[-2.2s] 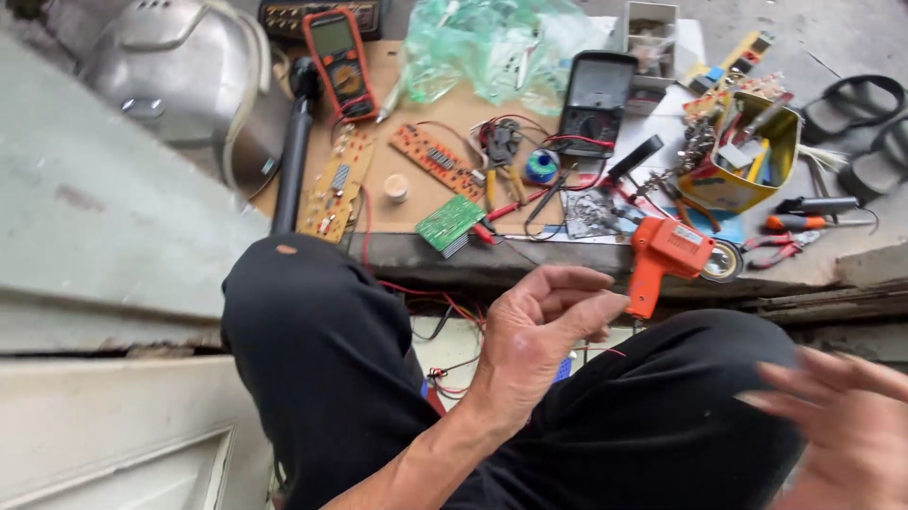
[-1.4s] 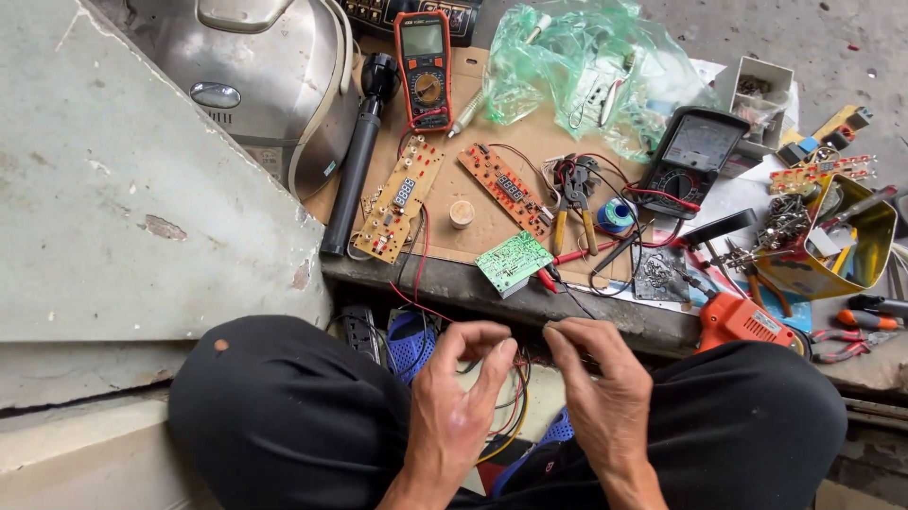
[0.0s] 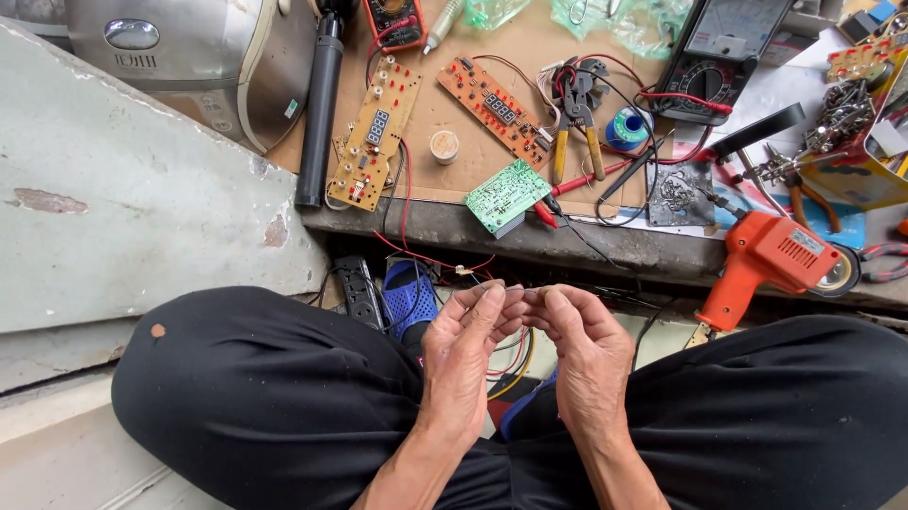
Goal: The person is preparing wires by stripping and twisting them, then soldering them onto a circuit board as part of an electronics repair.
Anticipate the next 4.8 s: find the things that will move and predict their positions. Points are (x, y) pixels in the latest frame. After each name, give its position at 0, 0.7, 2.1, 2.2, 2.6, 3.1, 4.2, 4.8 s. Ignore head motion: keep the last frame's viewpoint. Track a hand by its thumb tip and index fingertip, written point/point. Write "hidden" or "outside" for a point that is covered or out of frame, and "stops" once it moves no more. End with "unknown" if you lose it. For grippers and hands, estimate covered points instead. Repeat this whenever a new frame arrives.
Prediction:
green circuit board: (506, 195) (506, 195) (506, 195) (506, 195) (506, 195) (506, 195) (506, 195) (491, 150)
tiny green module with thin wires: (471, 273) (470, 286) (475, 279) (476, 275) (481, 269) (486, 267) (530, 200) (535, 160)
left hand: (495, 299)/(500, 288) (501, 304)/(503, 294) (502, 297)/(507, 291) (502, 297)/(508, 289) (507, 300)/(511, 284) (507, 305)/(507, 284) (496, 185)/(491, 182) (482, 184)/(460, 142)
right hand: (557, 301)/(543, 292) (548, 308)/(543, 283) (545, 299)/(535, 289) (545, 297)/(535, 289) (546, 298)/(533, 290) (540, 307)/(525, 302) (541, 215)/(540, 209) (548, 164)/(545, 165)

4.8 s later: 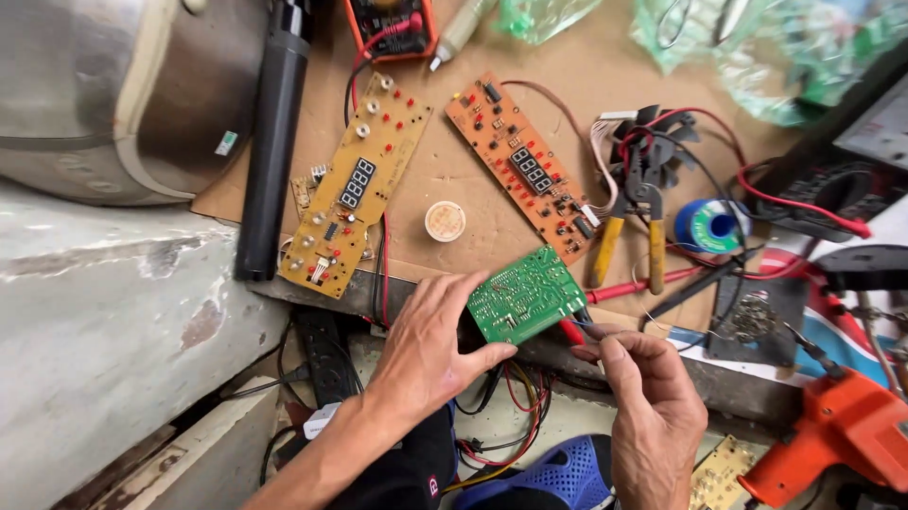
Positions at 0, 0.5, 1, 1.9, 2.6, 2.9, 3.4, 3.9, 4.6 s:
green circuit board: (526, 296) (519, 319) (517, 330) (519, 330) (516, 327) (517, 328) stops
tiny green module with thin wires: (590, 334) (557, 345) (557, 349) (555, 351) (556, 356) (557, 361) (558, 367) stops
left hand: (509, 350)/(482, 270) (491, 324)/(487, 317) (493, 334)/(491, 329) (494, 336)/(499, 323) (497, 330)/(502, 312) (498, 331)/(503, 312) (504, 336)/(502, 317) (506, 338)/(512, 311) (510, 338)/(515, 311)
right hand: (610, 353)/(604, 345) (576, 361)/(569, 358) (578, 364)/(570, 356) (575, 359)/(567, 352) (566, 350)/(564, 346) (567, 352)/(565, 348) (568, 354)/(565, 350) stops

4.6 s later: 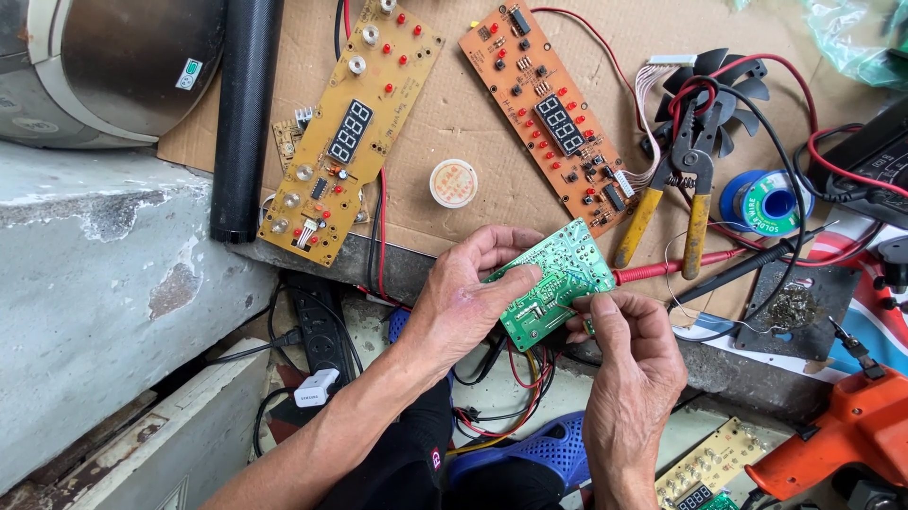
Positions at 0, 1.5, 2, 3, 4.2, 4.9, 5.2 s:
green circuit board: (552, 283) (560, 299) (561, 299) (562, 337) (573, 331) (579, 317) (556, 298)
tiny green module with thin wires: (587, 322) (633, 334) (632, 333) (605, 391) (623, 373) (661, 356) (632, 329)
left hand: (530, 282)/(539, 248) (535, 304)/(548, 248) (535, 304)/(546, 249) (507, 340)/(550, 302) (518, 335)/(559, 293) (534, 339)/(564, 266) (522, 308)/(531, 251)
right hand: (606, 307)/(599, 301) (666, 314)/(660, 304) (668, 311)/(659, 304) (617, 395)/(638, 387) (643, 375)/(658, 367) (686, 351)/(692, 343) (651, 331)/(651, 325)

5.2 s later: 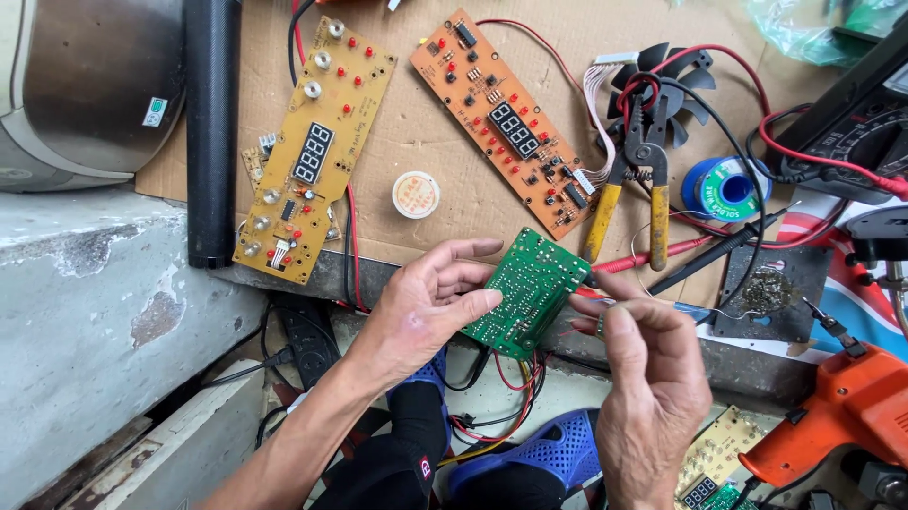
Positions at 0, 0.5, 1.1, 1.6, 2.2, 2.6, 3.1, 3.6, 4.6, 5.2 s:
green circuit board: (526, 293) (531, 295) (531, 296) (531, 296) (529, 293) (530, 264) (540, 238) (528, 228) stops
tiny green module with thin wires: (600, 319) (569, 303) (567, 301) (562, 307) (559, 305) (578, 321) (578, 316) (570, 307) (540, 301) (540, 301)
left hand: (492, 305)/(500, 248) (497, 308)/(507, 256) (499, 308)/(509, 254) (495, 305)/(507, 255) (492, 298)/(505, 256) (492, 250)/(510, 225) (515, 213)/(540, 173) (553, 300)/(562, 282) (534, 286)/(540, 288) (531, 299)/(539, 292)
right hand: (617, 320)/(619, 314) (581, 313)/(580, 304) (583, 312)/(581, 304) (573, 315)/(573, 310) (572, 314)/(570, 310) (594, 313)/(590, 304) (600, 309)/(593, 300) (589, 311)/(580, 302) (552, 318)/(557, 305) (552, 316)/(553, 307)

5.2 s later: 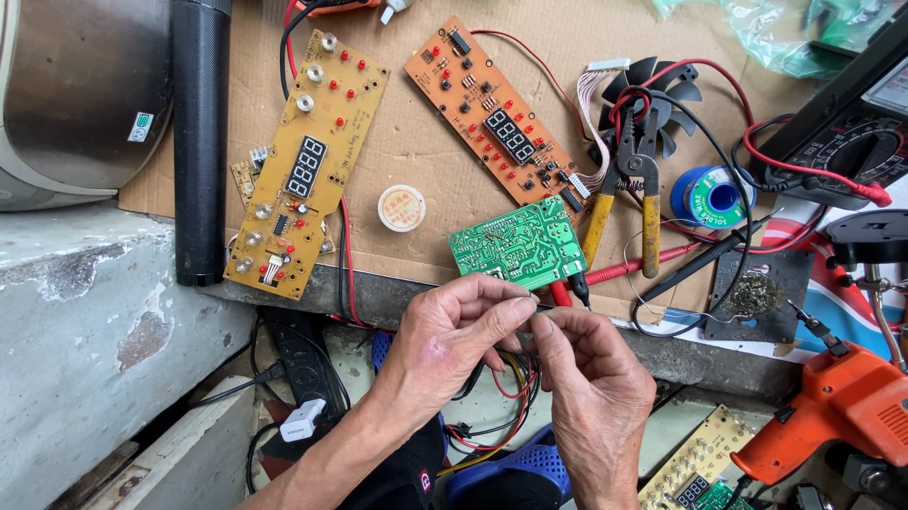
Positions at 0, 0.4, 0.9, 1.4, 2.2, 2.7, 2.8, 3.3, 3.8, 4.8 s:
tiny green module with thin wires: (531, 315) (539, 306) (535, 309) (528, 307) (528, 308) (525, 304) (527, 305) (528, 308) (548, 328) outside
left hand: (522, 314)/(529, 306) (503, 304)/(522, 303) (515, 323)/(522, 320) (514, 305)/(523, 305) (511, 302)/(523, 301) (508, 300)/(519, 300) (508, 300)/(520, 300) (508, 304)/(520, 302) (531, 345)/(537, 330) outside
right hand: (543, 330)/(543, 320) (557, 327)/(563, 312) (545, 329)/(552, 312) (541, 333)/(546, 311) (539, 331)/(539, 315) (540, 325)/(538, 311) (542, 325)/(539, 311) (542, 326)/(541, 310) (560, 347)/(554, 340) outside

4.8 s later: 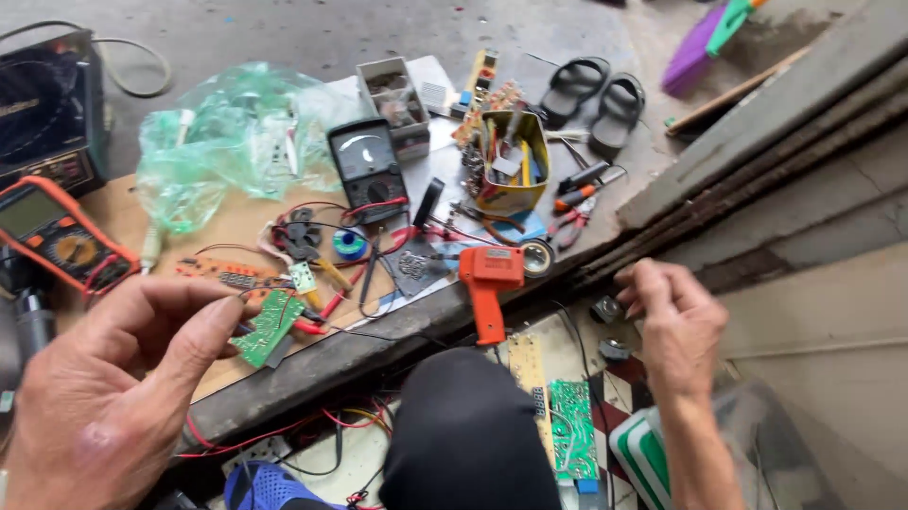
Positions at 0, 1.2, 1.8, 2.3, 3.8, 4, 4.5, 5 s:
tiny green module with thin wires: (299, 279) (277, 292) (285, 297) (292, 265) (211, 251) (276, 234) (279, 245) (289, 246)
yellow-handled wire stripper: (309, 261) (309, 261) (309, 261) (309, 261) (244, 160) (316, 230) (309, 276) (303, 268)
left hand: (228, 320)/(238, 307) (255, 320)/(262, 314) (268, 327)/(273, 325) (281, 295)/(285, 293) (205, 282)/(225, 277) (262, 258)/(276, 258) (283, 265)/(293, 264) (297, 265)/(302, 266)
right hand: (648, 268)/(629, 273) (511, 434)/(513, 434) (415, 250)/(409, 252) (464, 137)/(467, 133) (300, 170)/(304, 158) (337, 251)/(325, 243) (339, 294)/(343, 286) (332, 286)/(332, 281)

